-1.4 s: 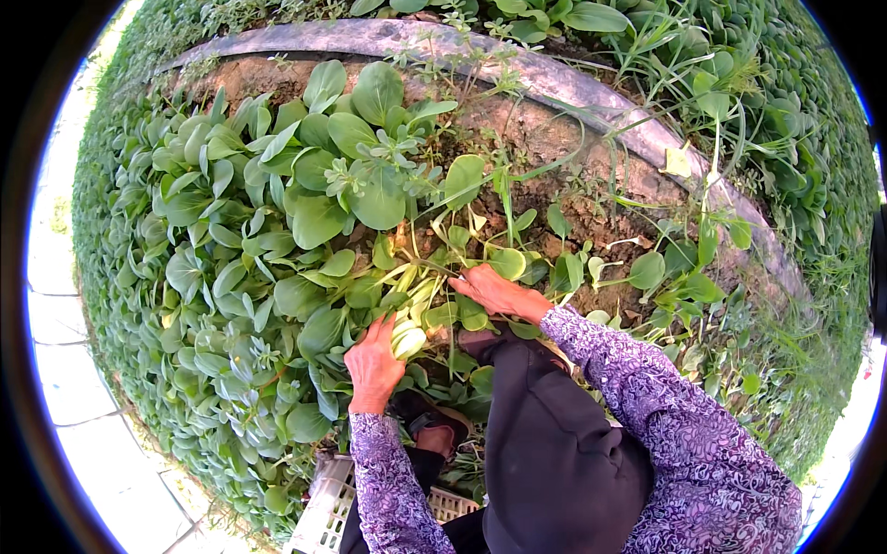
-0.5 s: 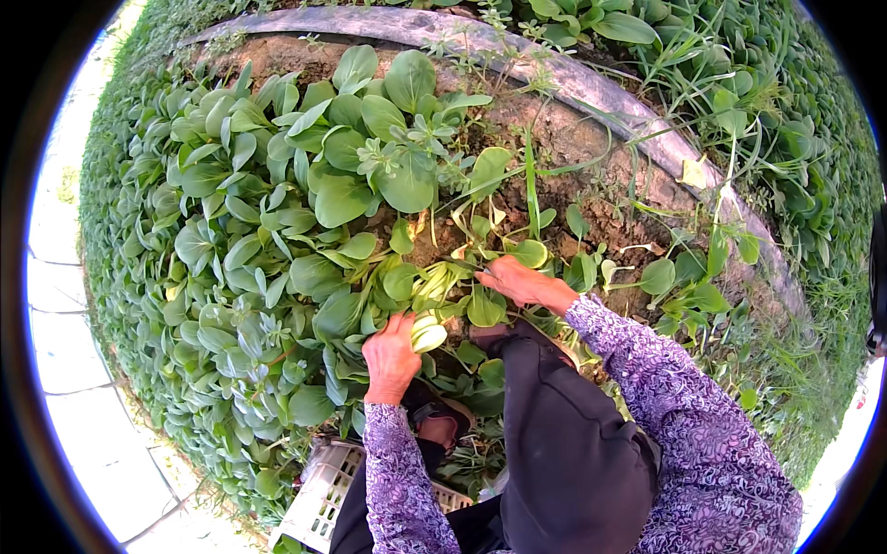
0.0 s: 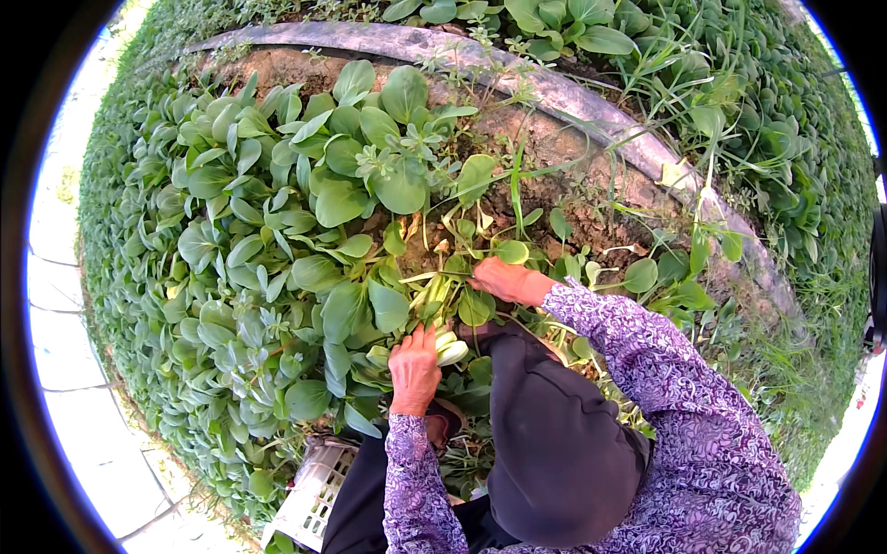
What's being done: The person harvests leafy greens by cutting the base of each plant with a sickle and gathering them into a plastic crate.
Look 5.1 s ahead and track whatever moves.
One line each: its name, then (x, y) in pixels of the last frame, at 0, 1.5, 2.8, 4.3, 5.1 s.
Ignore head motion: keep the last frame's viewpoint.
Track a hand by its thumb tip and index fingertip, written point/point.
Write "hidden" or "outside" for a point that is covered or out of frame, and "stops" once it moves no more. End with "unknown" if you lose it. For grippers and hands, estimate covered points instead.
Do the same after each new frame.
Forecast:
curved sickle with wooden handle: (457, 276) (488, 235) (527, 255) (480, 263) (576, 268)
bunch of bok choy: (441, 349) (377, 406) (471, 357) (454, 338) (499, 325)
left hand: (425, 355)/(430, 326) (410, 422)/(362, 353) (483, 386)/(480, 329) (466, 367)/(459, 312) (527, 346)/(512, 305)
right hand: (471, 286)/(485, 280) (482, 293)/(494, 297) (530, 299)/(539, 295) (486, 298)/(502, 311) (549, 309)/(551, 307)

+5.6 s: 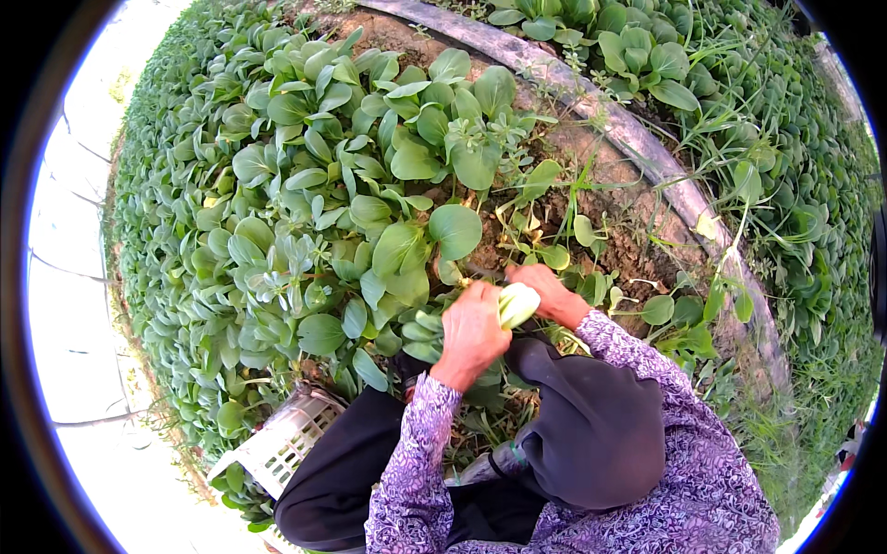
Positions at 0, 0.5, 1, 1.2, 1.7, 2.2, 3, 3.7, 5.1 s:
curved sickle with wooden handle: (492, 271) (472, 245) (457, 246) (452, 250) (517, 191) (494, 185) (530, 215) (532, 196) (562, 206)
bunch of bok choy: (504, 307) (424, 295) (405, 291) (400, 283) (401, 303) (451, 324) (438, 327) (425, 337) (519, 187)
left hand: (503, 319)/(499, 292) (406, 300)/(412, 283) (390, 293)/(397, 274) (389, 285)/(393, 269) (409, 330)/(397, 295) (453, 339)/(447, 307) (426, 353)/(437, 312) (431, 366)/(425, 331) (499, 200)/(503, 172)
right hand: (521, 290)/(521, 281) (487, 269)/(498, 260) (465, 265)/(477, 269) (459, 262)/(469, 270) (514, 233)/(521, 237) (481, 227)/(503, 219) (534, 243)/(544, 232) (532, 233)/(544, 218) (592, 231)/(585, 216)

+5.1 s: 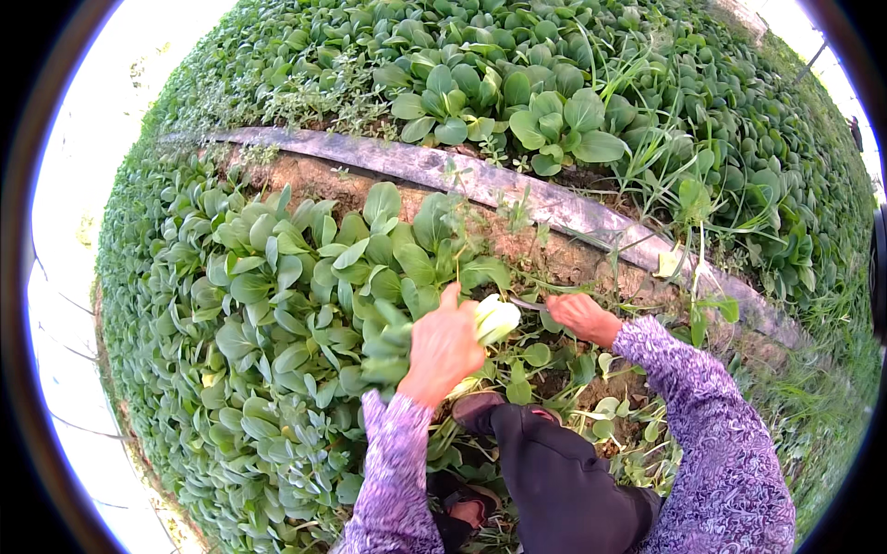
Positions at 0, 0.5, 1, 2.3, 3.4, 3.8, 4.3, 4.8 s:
curved sickle with wooden handle: (529, 305) (455, 328) (482, 250) (468, 310) (442, 297) (474, 307) (463, 284) (451, 285)
bunch of bok choy: (482, 324) (412, 328) (418, 358) (403, 340) (400, 332) (403, 355) (408, 370) (411, 381)
left hand: (468, 342)/(464, 314) (395, 328)/(401, 315) (398, 361)/(409, 337) (387, 338)/(390, 292) (384, 332)/(389, 322) (386, 357)/(387, 350) (391, 372)/(400, 337) (391, 375)/(399, 349)
right hand: (564, 316)/(553, 306) (473, 351)/(489, 347) (502, 255)/(502, 247) (474, 330)/(485, 328) (448, 312)/(463, 324) (472, 328)/(483, 338) (466, 314)/(473, 310) (439, 316)/(442, 315)

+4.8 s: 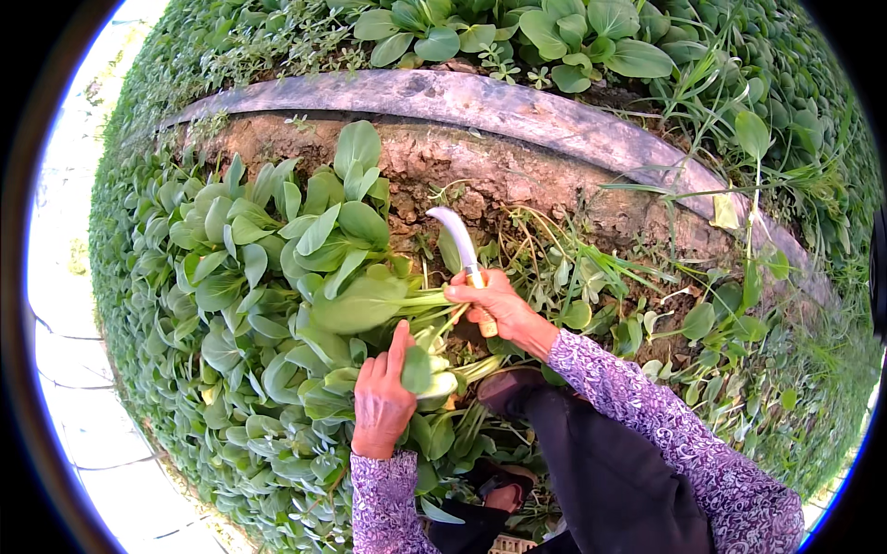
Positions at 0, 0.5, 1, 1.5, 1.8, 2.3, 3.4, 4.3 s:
curved sickle with wooden handle: (463, 247) (540, 300) (462, 280) (450, 295) (436, 268) (407, 260) (404, 238) (395, 246)
bunch of bok choy: (427, 381) (510, 430) (470, 358) (425, 336) (458, 355) (392, 314) (395, 324) (367, 306)
left hand: (401, 374)/(406, 342) (517, 451)/(498, 403) (447, 375)/(445, 338) (401, 345)/(399, 335) (433, 367)/(428, 356) (371, 317)/(368, 306) (367, 331)/(364, 313) (350, 318)/(348, 310)
right hand: (452, 291)/(456, 286) (533, 394)/(530, 374) (475, 300)/(495, 300) (464, 315)/(480, 311) (476, 291)/(460, 278) (426, 273)/(434, 271) (409, 259)/(426, 261) (402, 264)/(417, 267)

